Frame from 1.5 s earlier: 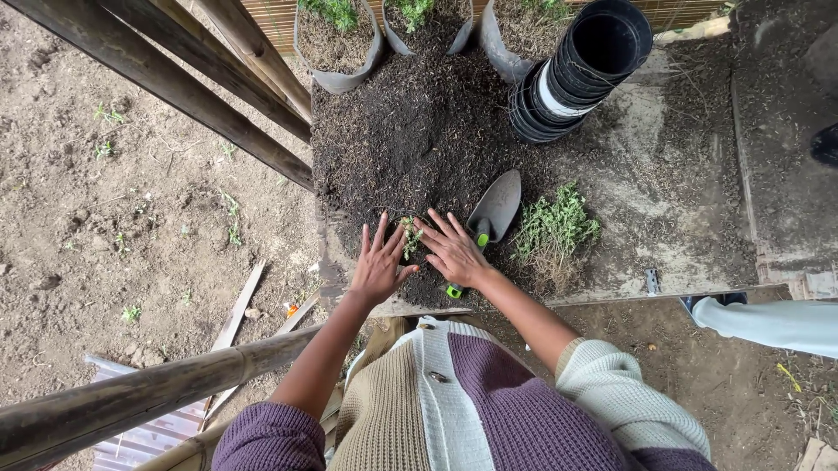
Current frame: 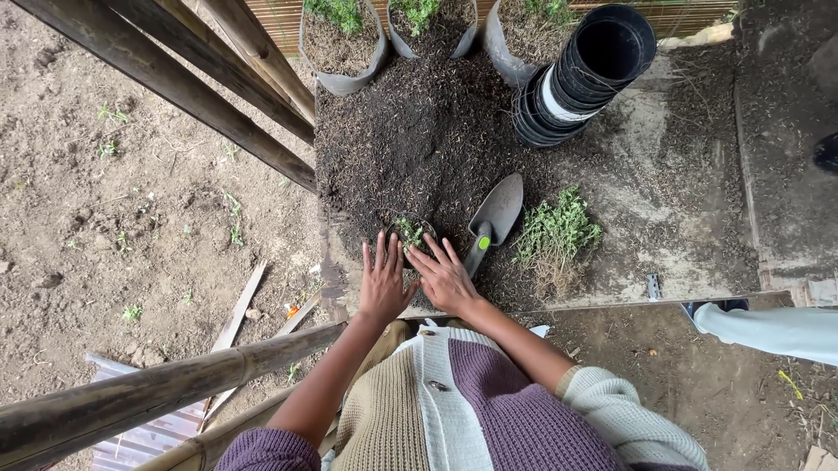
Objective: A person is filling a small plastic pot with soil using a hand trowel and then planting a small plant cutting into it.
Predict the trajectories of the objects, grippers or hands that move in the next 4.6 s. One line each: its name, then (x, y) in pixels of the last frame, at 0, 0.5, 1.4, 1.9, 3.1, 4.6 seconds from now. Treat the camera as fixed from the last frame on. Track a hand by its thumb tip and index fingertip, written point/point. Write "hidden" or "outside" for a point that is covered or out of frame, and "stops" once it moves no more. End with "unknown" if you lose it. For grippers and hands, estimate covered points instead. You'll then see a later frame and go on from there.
left hand: (419, 283)/(401, 245) (424, 277)/(408, 240) (425, 272)/(402, 236) (418, 272)/(395, 234) (392, 268)/(373, 251) (425, 286)/(398, 225)
right hand: (422, 278)/(405, 254) (426, 271)/(419, 242) (418, 256)/(406, 225) (425, 254)/(410, 226) (431, 244)/(427, 219) (411, 199)/(407, 197)

